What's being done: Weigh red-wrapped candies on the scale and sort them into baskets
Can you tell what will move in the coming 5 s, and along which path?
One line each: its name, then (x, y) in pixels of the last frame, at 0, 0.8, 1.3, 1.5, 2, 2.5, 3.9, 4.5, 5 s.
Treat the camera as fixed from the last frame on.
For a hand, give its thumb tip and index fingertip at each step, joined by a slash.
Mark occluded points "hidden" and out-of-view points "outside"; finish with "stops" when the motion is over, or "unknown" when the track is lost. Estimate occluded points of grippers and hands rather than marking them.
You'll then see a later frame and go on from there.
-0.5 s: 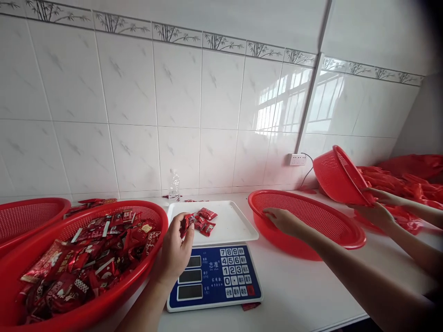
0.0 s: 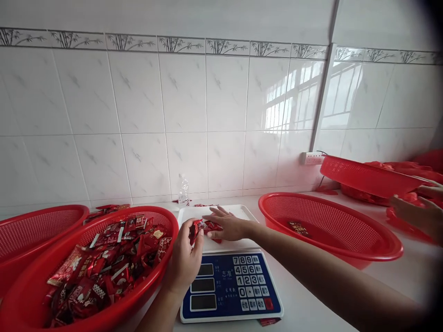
bunch of red candies: (211, 226) (244, 192) hidden hidden hidden hidden hidden hidden hidden
red-wrapped candy: (196, 228) (198, 230) (200, 230) (198, 230) (201, 229) (210, 230) (220, 240) stops
left hand: (201, 230)/(200, 221) (201, 231)/(202, 222) (203, 233)/(202, 223) (203, 232)/(200, 224) (204, 232)/(204, 226) (203, 239)/(209, 229) (213, 237)/(215, 236) (209, 233)/(211, 236) (217, 240)/(217, 238)
right hand: (208, 238)/(203, 219) (243, 194)/(247, 200) (259, 210)/(256, 205) (241, 230)/(233, 224) (264, 208)/(258, 207) (213, 228)/(213, 241) (225, 238)/(228, 246) stops

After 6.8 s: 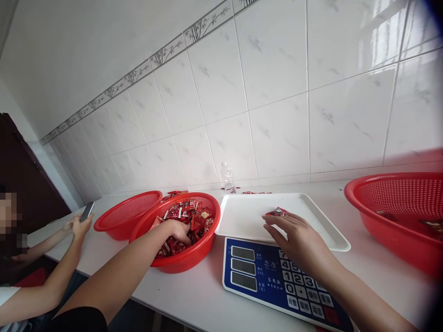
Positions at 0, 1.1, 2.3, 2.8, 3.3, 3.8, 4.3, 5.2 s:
red and gold candy packets: hidden hidden (223, 202) (254, 214) (256, 214) stops
right hand: (267, 224)/(261, 220) (269, 224)/(262, 220) (274, 219)/(266, 218) (295, 212)/(290, 210) (292, 217)/(282, 217) (276, 222)/(268, 214) (267, 231)/(262, 216) (269, 231)/(262, 217)

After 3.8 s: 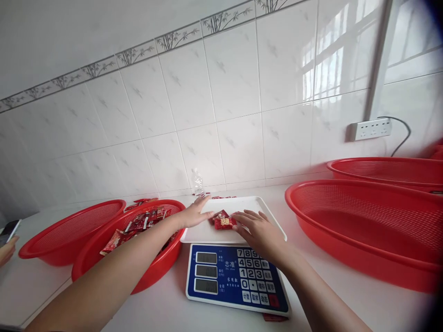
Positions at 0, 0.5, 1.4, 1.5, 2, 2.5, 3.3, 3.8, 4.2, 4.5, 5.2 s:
red candy with white label: hidden hidden hidden (152, 243) (156, 232) (207, 223) (226, 232) stops
left hand: (215, 212)/(213, 195) (152, 250)/(151, 249) (162, 251)/(158, 253) (157, 256)/(153, 255) (147, 236)/(146, 232) (201, 227)/(201, 226) (245, 220)/(238, 207) (201, 197)/(203, 200) (153, 256)/(151, 255) (154, 263)/(159, 259) (157, 246)/(151, 243)
right hand: (235, 225)/(230, 218) (228, 234)/(225, 220) (230, 233)/(225, 221) (230, 233)/(225, 220) (230, 233)/(226, 221) (234, 226)/(230, 218) (250, 218)/(241, 214) (249, 215)/(241, 210) (244, 217)/(239, 213) stops

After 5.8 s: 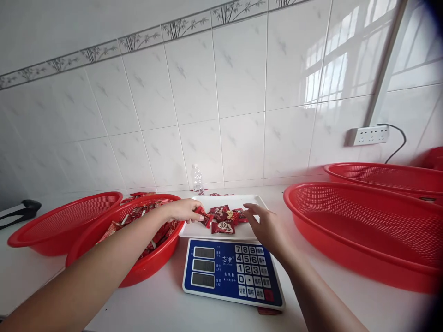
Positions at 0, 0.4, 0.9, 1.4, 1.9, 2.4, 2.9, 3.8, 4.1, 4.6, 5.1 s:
red candy packet: (202, 216) (207, 215) (213, 213) stops
red candy packet: hidden hidden hidden hidden hidden hidden (240, 210) (245, 219) (241, 215) (244, 213) (247, 211)
left hand: (203, 219)/(200, 216) (243, 217)/(236, 204) (221, 196)/(223, 191) (200, 223)/(204, 213) (193, 219)/(197, 211) (193, 219)/(197, 211) (195, 219)/(199, 211) stops
right hand: (247, 211)/(243, 206) (250, 210)/(244, 205) (250, 217)/(240, 212) (244, 216)/(236, 210) (223, 227)/(220, 216) (232, 231)/(225, 222) (224, 233)/(220, 223) (241, 220)/(238, 218) (241, 217)/(237, 215) (224, 214)/(216, 208) (207, 227)/(204, 214)

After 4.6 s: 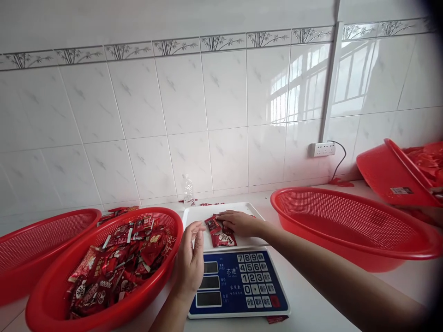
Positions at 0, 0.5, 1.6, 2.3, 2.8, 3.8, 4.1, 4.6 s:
red candy with white label: (224, 240) (224, 240) (224, 240) (224, 240) (224, 240) (224, 240) (224, 240) (210, 225)
red candy packet: (245, 221) (249, 218) (247, 209) hidden hidden hidden hidden hidden
few red-wrapped candies: (228, 223) (228, 223) (228, 223) (228, 223) (223, 218) (313, 221) hidden hidden
right hand: (222, 224)/(212, 218) (209, 239)/(202, 225) (251, 213)/(242, 202) (254, 212)/(249, 203) (222, 218)/(222, 213) (301, 203)/(301, 209) (249, 210)/(246, 204) (207, 227)/(211, 223)

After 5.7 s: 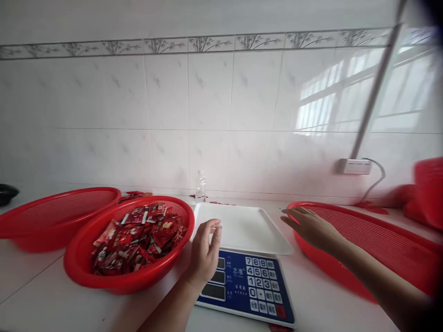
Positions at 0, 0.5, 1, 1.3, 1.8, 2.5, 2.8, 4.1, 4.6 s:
red and white patterned candy: hidden hidden (177, 231) (166, 228) (174, 206) (223, 230) (223, 230) (225, 235) (265, 233)
handful of red candy packets: hidden hidden hidden hidden hidden (172, 232) (160, 230) (248, 220) (248, 220)
left hand: (218, 228)/(221, 222) (205, 220)/(209, 217) (181, 242)/(179, 238) (170, 238)/(160, 238) (182, 215)/(176, 218) (173, 244)/(172, 230) (165, 235)/(163, 231) (229, 233)/(220, 226) (266, 236)/(261, 230)
right hand: (283, 218)/(281, 216) (246, 235)/(243, 230) (248, 235)/(244, 231) (248, 234)/(244, 231) (249, 234)/(245, 231) (249, 235)/(244, 231) (248, 236)/(244, 232) (253, 233)/(250, 237) (271, 249)/(264, 256)

